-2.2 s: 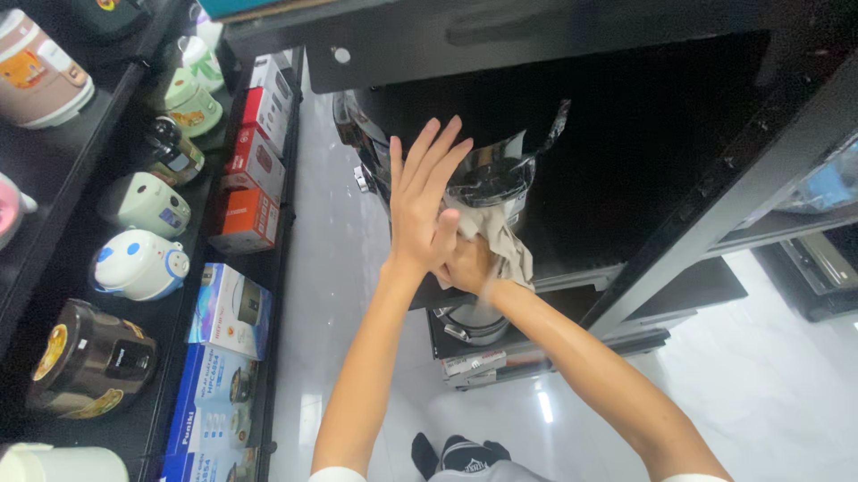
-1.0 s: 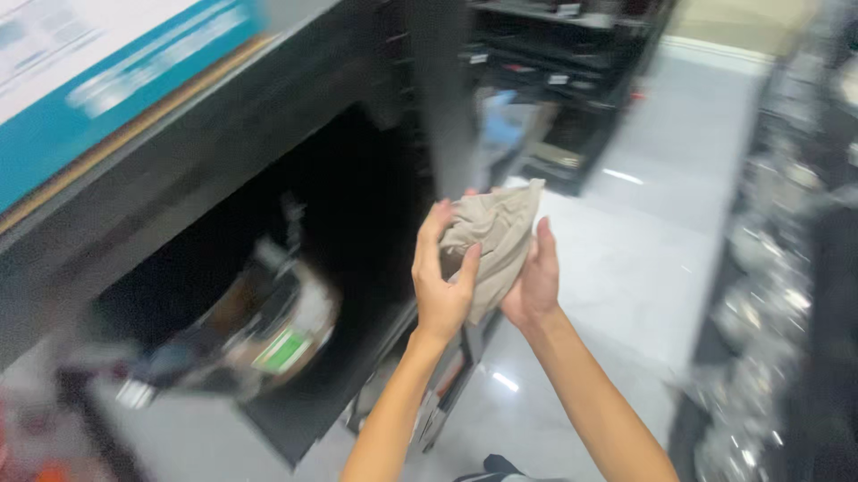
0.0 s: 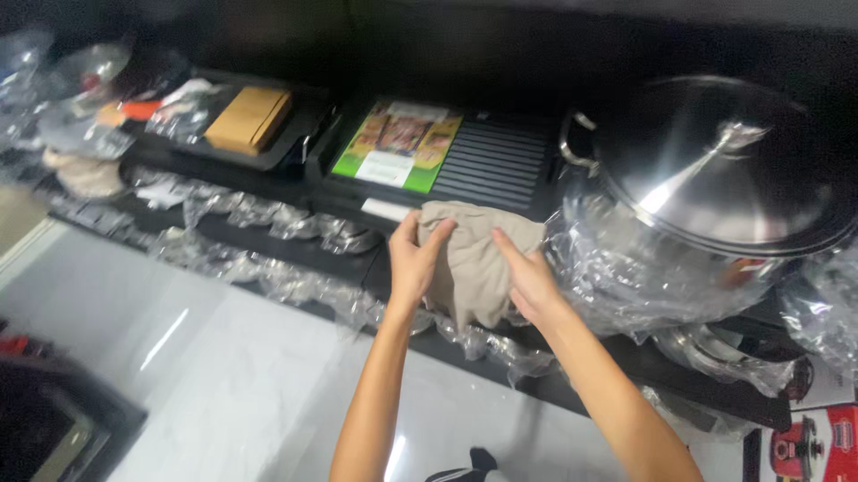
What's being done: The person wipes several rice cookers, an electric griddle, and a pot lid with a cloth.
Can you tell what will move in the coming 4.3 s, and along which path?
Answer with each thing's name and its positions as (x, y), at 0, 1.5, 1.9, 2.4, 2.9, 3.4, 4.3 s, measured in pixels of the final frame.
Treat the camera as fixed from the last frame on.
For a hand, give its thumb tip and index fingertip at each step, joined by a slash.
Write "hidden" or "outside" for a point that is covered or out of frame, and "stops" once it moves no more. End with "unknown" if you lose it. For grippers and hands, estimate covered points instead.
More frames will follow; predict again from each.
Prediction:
beige cleaning cloth: (476, 261) (497, 154) (469, 166) (454, 146) (480, 161) (698, 132) (776, 186)
left hand: (448, 222)/(440, 219) (411, 153)/(415, 130) (410, 149)/(412, 127) (409, 151)/(412, 131) (411, 144)/(410, 134) (539, 125)/(545, 110) (653, 173)/(664, 140)
right hand: (496, 233)/(483, 223) (470, 152)/(491, 128) (451, 179)/(453, 151) (429, 159)/(434, 133) (493, 150)/(492, 144) (652, 161)/(672, 135) (740, 192)/(758, 158)

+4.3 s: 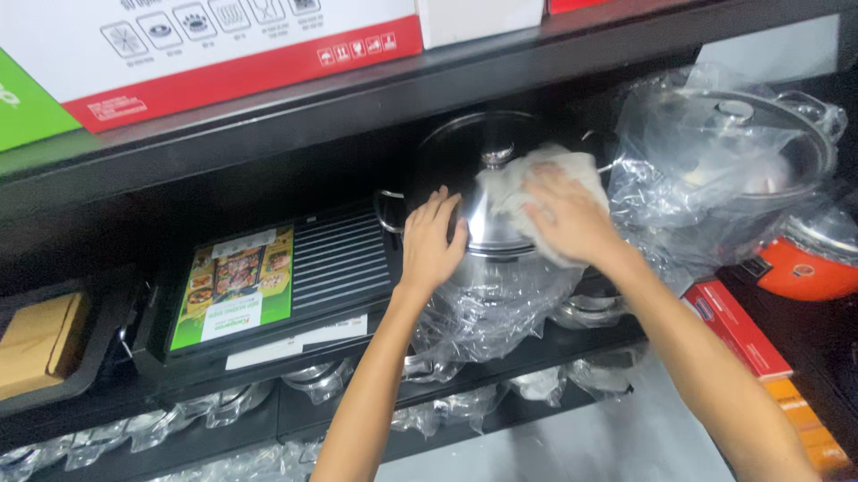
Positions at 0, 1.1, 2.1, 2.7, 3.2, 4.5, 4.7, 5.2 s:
beige cleaning cloth: (543, 194) (557, 186) (570, 190) (625, 213) hidden (251, 401) (219, 397) (186, 445)
stainless steel pot lid: (493, 185) (493, 185) (495, 182) (491, 186) (419, 298) (199, 431) (190, 424) (198, 444)
left hand: (460, 222)/(453, 194) (467, 184)/(458, 163) (514, 160)/(482, 124) (472, 155)/(438, 141) (365, 301)/(339, 265) outside outside outside
right hand: (524, 208)/(522, 178) (552, 202)/(547, 175) (586, 194)/(580, 177) (663, 212)/(656, 182) (443, 326)/(436, 298) (213, 447)/(219, 407) (177, 450)/(189, 400) outside

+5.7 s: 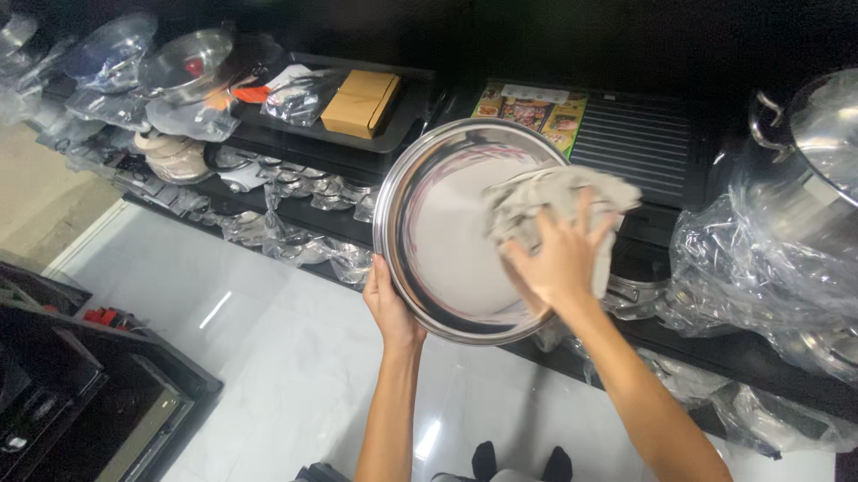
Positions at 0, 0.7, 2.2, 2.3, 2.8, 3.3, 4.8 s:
beige cleaning cloth: (560, 217) (553, 209) (425, 251) (439, 238) (468, 225) (499, 182) (448, 250)
stainless steel pot lid: (480, 232) (469, 237) (469, 242) (463, 235) (448, 221) stops
left hand: (376, 261)/(399, 249) (406, 258)/(369, 236) (386, 262)/(371, 241) (380, 261)/(365, 240) (367, 253)/(348, 235) (368, 252)/(351, 230) (384, 247)/(366, 226)
right hand: (506, 248)/(532, 217) (545, 227)/(563, 198) (423, 269)/(415, 240) (428, 265)/(411, 238) (431, 276)/(419, 217) (459, 220)/(454, 173) (427, 281)/(409, 242)

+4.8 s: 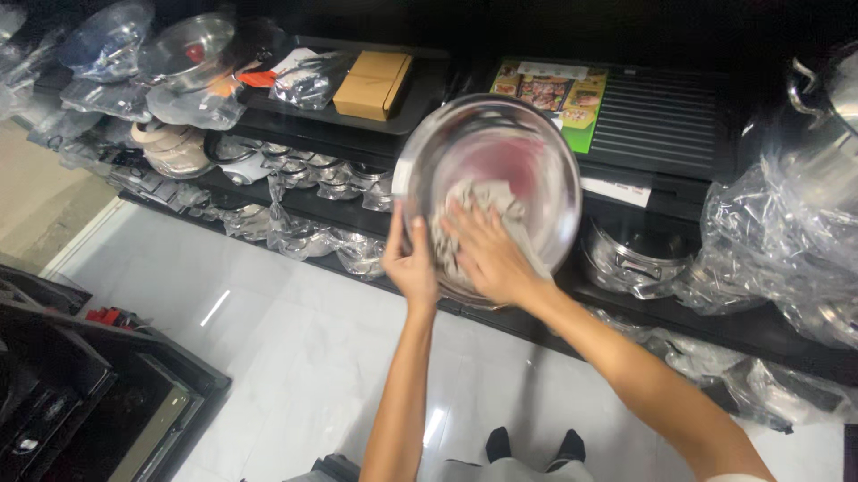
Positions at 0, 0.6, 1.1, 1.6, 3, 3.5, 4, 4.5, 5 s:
beige cleaning cloth: (485, 225) (493, 234) (527, 193) (677, 158) (484, 212) (512, 164) (539, 157) (498, 201) (562, 180)
stainless steel pot lid: (488, 201) (497, 207) (543, 184) (576, 184) (522, 225) (520, 216) (513, 206) (532, 210) (528, 195)
left hand: (421, 222)/(401, 202) (424, 223)/(406, 202) (507, 233)/(500, 205) (582, 283)/(559, 236) (440, 246)/(456, 231) (435, 241)/(456, 231) (427, 233)/(445, 221) (454, 232)/(473, 224) (428, 225)/(454, 212)
right hand: (464, 257)/(446, 217) (472, 262)/(454, 219) (533, 194)/(528, 162) (635, 185)/(644, 139) (473, 246)/(460, 199) (481, 198)/(470, 154) (538, 159)/(556, 143) (488, 235)/(474, 183) (537, 218)/(521, 180)

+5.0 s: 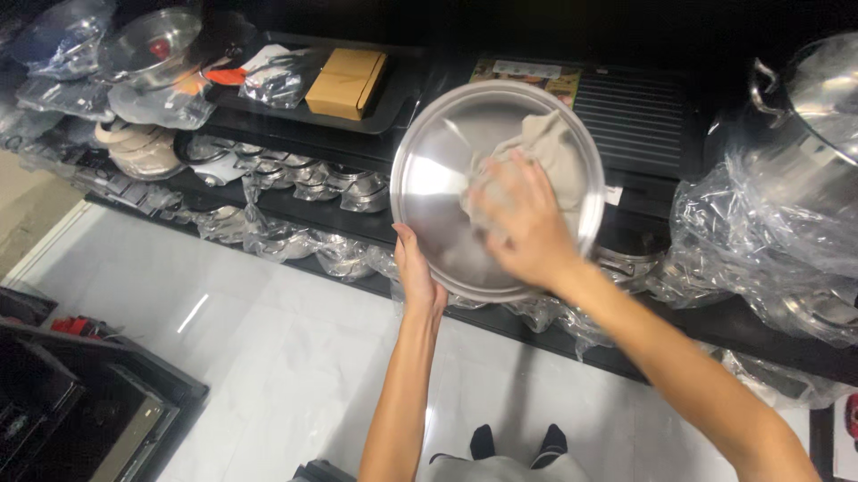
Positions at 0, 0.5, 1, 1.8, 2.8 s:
beige cleaning cloth: (527, 177) (536, 177) (541, 192) (548, 152) (529, 181)
stainless steel pot lid: (497, 191) (507, 195) (508, 194) (498, 203) (534, 215)
left hand: (397, 224)/(424, 209) (407, 226)/(431, 210) (416, 226)/(438, 209) (400, 235)/(425, 217) (446, 232)/(467, 235)
right hand: (504, 216)/(486, 178) (509, 214)/(504, 187) (510, 209)/(524, 173) (545, 156)/(542, 120) (508, 203)/(489, 149)

